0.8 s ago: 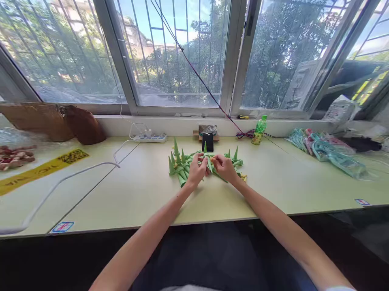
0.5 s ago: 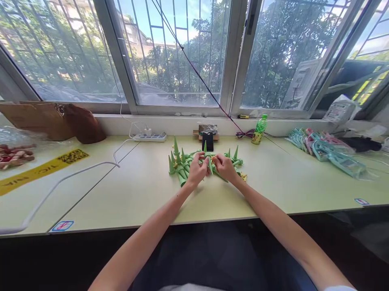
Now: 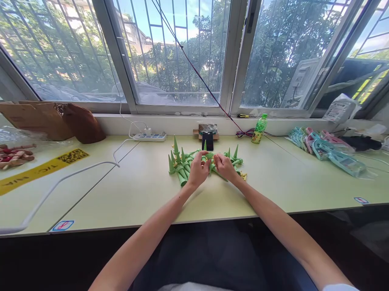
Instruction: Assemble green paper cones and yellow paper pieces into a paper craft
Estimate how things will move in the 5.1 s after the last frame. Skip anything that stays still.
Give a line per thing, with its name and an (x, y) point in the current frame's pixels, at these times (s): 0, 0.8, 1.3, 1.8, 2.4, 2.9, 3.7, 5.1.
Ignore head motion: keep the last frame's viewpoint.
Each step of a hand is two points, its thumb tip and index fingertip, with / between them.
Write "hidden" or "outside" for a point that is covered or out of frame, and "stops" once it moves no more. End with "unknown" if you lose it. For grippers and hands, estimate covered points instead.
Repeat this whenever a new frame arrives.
green paper cone: (210, 162) (207, 158) (208, 158) (210, 160) (209, 154) (207, 155) (208, 159) (210, 158)
left hand: (211, 160)/(209, 155) (203, 150)/(205, 163) (207, 151)/(207, 162) (210, 154)/(208, 154) (210, 156)/(209, 152) (206, 151)/(206, 163) (213, 155)/(212, 161) (206, 151)/(206, 157)

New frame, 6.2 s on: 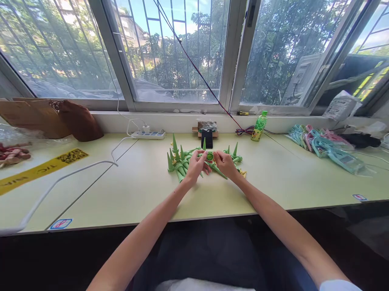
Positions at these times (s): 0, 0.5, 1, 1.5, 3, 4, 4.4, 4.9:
green paper cone: (210, 157) (211, 156) (211, 150) (212, 153) (210, 153) (211, 155) (211, 157) (213, 165)
left hand: (210, 150)/(207, 153) (212, 154)/(208, 150) (214, 158)/(212, 149) (213, 158)/(212, 151) (214, 158)/(210, 152) (212, 160)/(214, 152) (213, 160)/(212, 154) (215, 157)/(208, 155)

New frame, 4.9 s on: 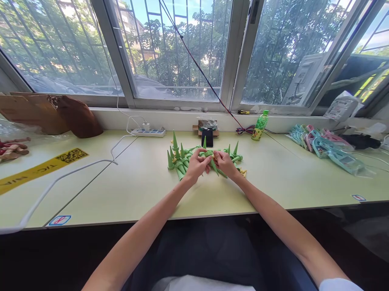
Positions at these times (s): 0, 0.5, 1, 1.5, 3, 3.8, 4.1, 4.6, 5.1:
left hand: (215, 156)/(208, 153) (213, 156)/(205, 158) (214, 153)/(207, 155) (215, 154)/(208, 155) (217, 160)/(213, 159) (214, 156)/(208, 157) (217, 158)/(212, 159) (212, 159)/(214, 159) (217, 158)/(210, 158)

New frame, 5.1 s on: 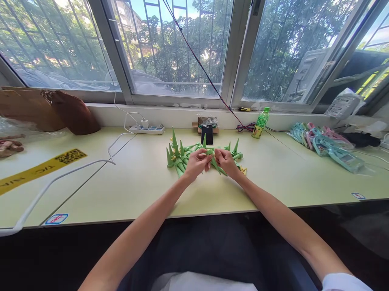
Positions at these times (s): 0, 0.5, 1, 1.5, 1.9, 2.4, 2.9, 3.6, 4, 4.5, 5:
green paper cone: (214, 161) (214, 161) (212, 159) (213, 162) (210, 160) (207, 161) (206, 160) (206, 154) (204, 150) (207, 161) (213, 173)
left hand: (217, 156)/(210, 156) (214, 154)/(208, 154) (214, 159)/(215, 159) (215, 155)/(208, 155) (214, 152)/(209, 152) (212, 153)/(211, 154) (211, 154)/(212, 156) (213, 151)/(212, 149) (209, 150)/(206, 147) (211, 153)/(209, 149) (216, 164)/(217, 163)
right hand: (214, 149)/(219, 159) (213, 151)/(219, 159) (216, 148)/(219, 160) (213, 149)/(218, 160) (213, 150)/(217, 160) (209, 152)/(218, 163) (209, 152)/(217, 164) (209, 151)/(215, 162) (216, 145)/(220, 157) (218, 154)/(215, 154) (219, 157)/(218, 156)

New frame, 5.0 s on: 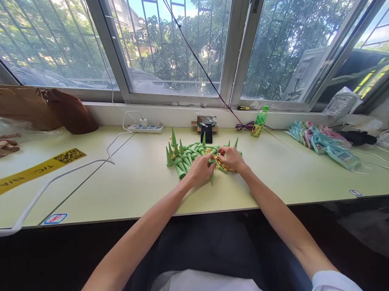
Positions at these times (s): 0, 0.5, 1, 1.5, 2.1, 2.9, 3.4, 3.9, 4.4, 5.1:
green paper cone: (212, 172) (212, 176) (213, 175) (213, 175) (212, 174) (210, 174) (208, 169) (209, 166) stops
left hand: (215, 163)/(216, 161) (215, 166)/(215, 165) (213, 160)/(215, 162) (214, 164)/(216, 164) (214, 162)/(217, 164) (212, 161)/(217, 159) (210, 156)/(212, 157) (208, 153)/(209, 155) stops
right hand: (219, 156)/(217, 155) (220, 156)/(219, 153) (220, 160)/(217, 151) (218, 158)/(216, 151) (217, 151)/(213, 149) (212, 153)/(210, 152) (214, 149)/(213, 148) (214, 151)/(213, 150) (212, 151)/(212, 151) (211, 152)/(211, 152)

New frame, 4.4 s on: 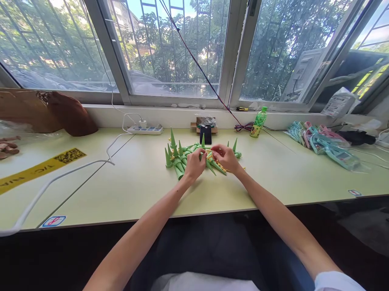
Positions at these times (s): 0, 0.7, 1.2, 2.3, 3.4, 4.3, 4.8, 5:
right hand: (211, 152)/(211, 152) (210, 153)/(210, 153) (209, 153)/(210, 154) (209, 153)/(210, 154) (209, 154)/(208, 157) (208, 156)/(207, 156) (208, 154)/(214, 163) (208, 153)/(215, 163)

